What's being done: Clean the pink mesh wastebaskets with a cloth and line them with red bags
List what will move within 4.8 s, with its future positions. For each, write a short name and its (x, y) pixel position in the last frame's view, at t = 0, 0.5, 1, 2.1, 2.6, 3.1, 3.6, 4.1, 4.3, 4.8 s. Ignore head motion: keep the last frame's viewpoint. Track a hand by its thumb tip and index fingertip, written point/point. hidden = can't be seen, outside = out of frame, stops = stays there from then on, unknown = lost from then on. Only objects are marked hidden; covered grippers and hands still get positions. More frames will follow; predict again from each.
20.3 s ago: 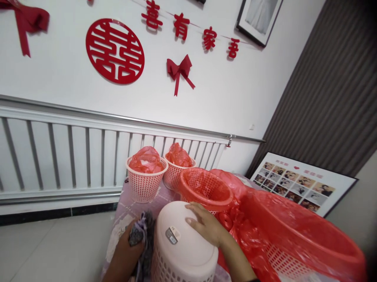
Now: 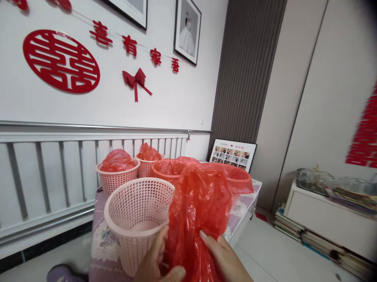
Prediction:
red plastic bag: (197, 219) (174, 188) (147, 181) (147, 190) (133, 184) (139, 196) (144, 193) (144, 195) (145, 191) (141, 192)
left hand: (177, 263)/(172, 224) (109, 143)/(111, 143) (114, 149)/(114, 152) (130, 180)/(136, 180) (110, 178)/(119, 181) (106, 187)/(109, 186) (131, 208)/(138, 188) (131, 206)/(137, 196) (132, 197)/(134, 203) (132, 194)/(132, 186)
right hand: (199, 229)/(190, 226) (220, 149)/(215, 152) (180, 163)/(179, 161) (120, 181)/(125, 186) unknown

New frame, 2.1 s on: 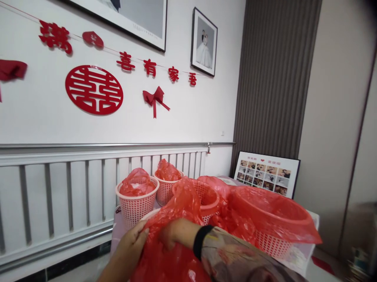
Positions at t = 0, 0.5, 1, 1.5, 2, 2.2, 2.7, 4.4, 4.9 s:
red plastic bag: (172, 239) (156, 231) (160, 238) (168, 243) (169, 248) (171, 246) (166, 245) hidden (167, 250)
left hand: (152, 226)/(158, 223) (129, 222)/(138, 223) (123, 225)/(127, 220) (152, 263)/(160, 232) (153, 263)/(160, 247) (155, 250)/(156, 258) (154, 247)/(153, 232) unknown

